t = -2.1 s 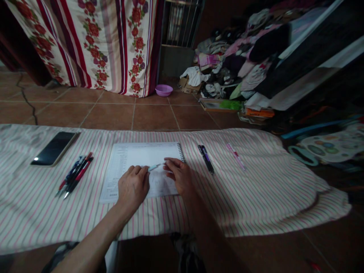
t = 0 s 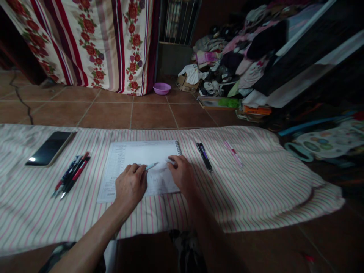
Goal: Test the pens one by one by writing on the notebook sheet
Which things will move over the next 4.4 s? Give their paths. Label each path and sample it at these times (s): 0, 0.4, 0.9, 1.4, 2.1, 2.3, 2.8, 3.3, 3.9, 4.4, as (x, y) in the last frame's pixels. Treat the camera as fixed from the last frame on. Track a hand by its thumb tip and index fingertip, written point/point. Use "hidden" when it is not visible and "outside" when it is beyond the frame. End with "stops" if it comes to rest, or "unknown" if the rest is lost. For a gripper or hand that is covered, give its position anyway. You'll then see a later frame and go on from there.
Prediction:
light blue pen: (148, 168) (148, 168) (148, 168) (145, 169) (131, 170) stops
white ink refill: hidden hidden hidden (154, 166) (144, 165) stops
left hand: (145, 172)/(147, 168) (146, 172)/(146, 168) (145, 172)/(147, 168) (142, 174)/(144, 169) (130, 174)/(131, 169) stops
right hand: (170, 163)/(167, 158) (161, 165)/(156, 160) (158, 165)/(154, 165) (161, 164)/(157, 164) (162, 163)/(158, 164) (160, 165)/(156, 165) (159, 166)/(156, 164) (160, 165)/(156, 164) (160, 174)/(159, 173) (167, 160)/(166, 160)

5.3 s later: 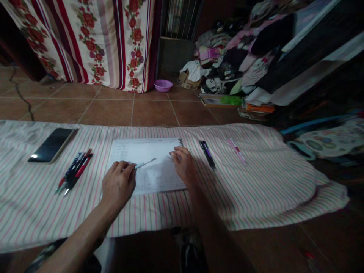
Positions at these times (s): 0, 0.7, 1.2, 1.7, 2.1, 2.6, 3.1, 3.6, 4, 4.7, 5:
light blue pen: (136, 167) (141, 168) (140, 169) (133, 168) (134, 168) (138, 169) (137, 165) (131, 162) (127, 164) (132, 163) (139, 164)
left hand: (134, 171)/(135, 166) (141, 172)/(141, 167) (139, 173)/(140, 167) (131, 172)/(132, 166) (132, 172)/(133, 166) (136, 173)/(138, 167) (132, 168)/(131, 156) (122, 161)/(112, 153) (131, 163)/(130, 161) (128, 162)/(130, 161) (132, 163)/(135, 165)
right hand: (174, 153)/(170, 154) (159, 163)/(154, 159) (163, 163)/(159, 162) (160, 162)/(159, 162) (158, 165)/(157, 164) (147, 169)/(143, 162) (148, 167)/(145, 166) (147, 163)/(146, 163) (141, 167)/(141, 165) (142, 165)/(141, 160) (142, 167)/(140, 162)

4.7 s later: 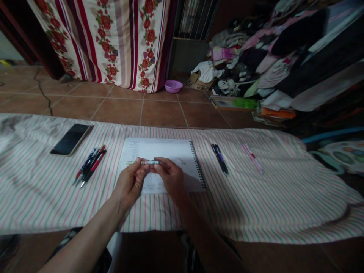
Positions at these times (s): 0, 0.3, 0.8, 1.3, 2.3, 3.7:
light blue pen: (144, 162) (152, 164) (170, 162) (169, 166) (142, 158) (150, 162)
left hand: (140, 161)/(143, 160) (144, 162)/(147, 164) (184, 200)/(181, 210) (167, 186)/(168, 181) (149, 165)/(146, 159) (157, 169)/(155, 165)
right hand: (154, 165)/(154, 160) (156, 167)/(154, 162) (185, 153)/(183, 148) (177, 155)/(175, 151) (180, 159)/(178, 157) (172, 168)/(172, 165)

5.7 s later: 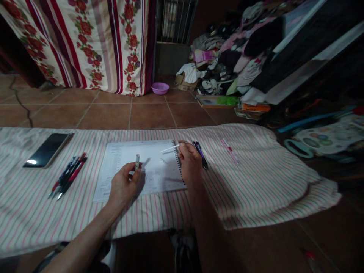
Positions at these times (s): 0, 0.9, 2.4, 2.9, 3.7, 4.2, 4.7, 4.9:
light blue pen: (137, 164) (142, 166) (145, 170) (144, 168) (140, 166) (135, 162) stops
white ink refill: hidden (176, 149) (161, 152) (157, 154) (149, 155) (140, 150) stops

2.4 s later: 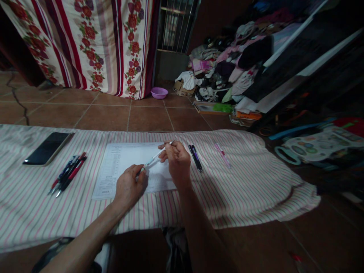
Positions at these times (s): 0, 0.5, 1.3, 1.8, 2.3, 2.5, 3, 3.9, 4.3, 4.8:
light blue pen: (143, 170) (142, 168) (139, 166) (134, 162) (132, 161) (134, 161) (136, 162) (141, 164) (138, 163) (133, 164)
white ink refill: (159, 153) (155, 155) (146, 156) (138, 151) (134, 150) (137, 151) (139, 151) (143, 154) (141, 152) hidden
small pen tip cone: hidden hidden hidden hidden hidden hidden hidden (156, 161) (156, 159) (146, 163)
left hand: (144, 171)/(146, 168) (142, 171)/(143, 167) (140, 169)/(142, 166) (136, 167)/(136, 163) (135, 166)/(136, 162) (137, 167)/(137, 163) (139, 168)/(140, 165) (145, 171)/(146, 168) (142, 169)/(144, 168) (141, 167)/(141, 164)
right hand: (167, 144)/(165, 145) (160, 147)/(160, 142) (152, 150)/(150, 146) (165, 150)/(164, 146) (164, 158)/(161, 158) (164, 159)/(162, 159) (161, 161)/(160, 160) (157, 161)/(157, 161) (157, 158)/(155, 159) (147, 163)/(146, 165)

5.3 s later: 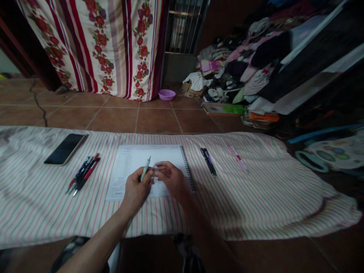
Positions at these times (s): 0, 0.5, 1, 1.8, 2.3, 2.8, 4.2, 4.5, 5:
light blue pen: (145, 170) (142, 168) (138, 186) hidden hidden hidden hidden hidden hidden
small pen tip cone: (155, 168) (152, 169) (165, 186) hidden hidden hidden hidden hidden hidden
left hand: (154, 171)/(154, 172) (151, 169)/(152, 173) (140, 196)/(148, 191) unknown
right hand: (155, 172)/(155, 168) (154, 170)/(151, 170) (167, 191)/(169, 189) unknown

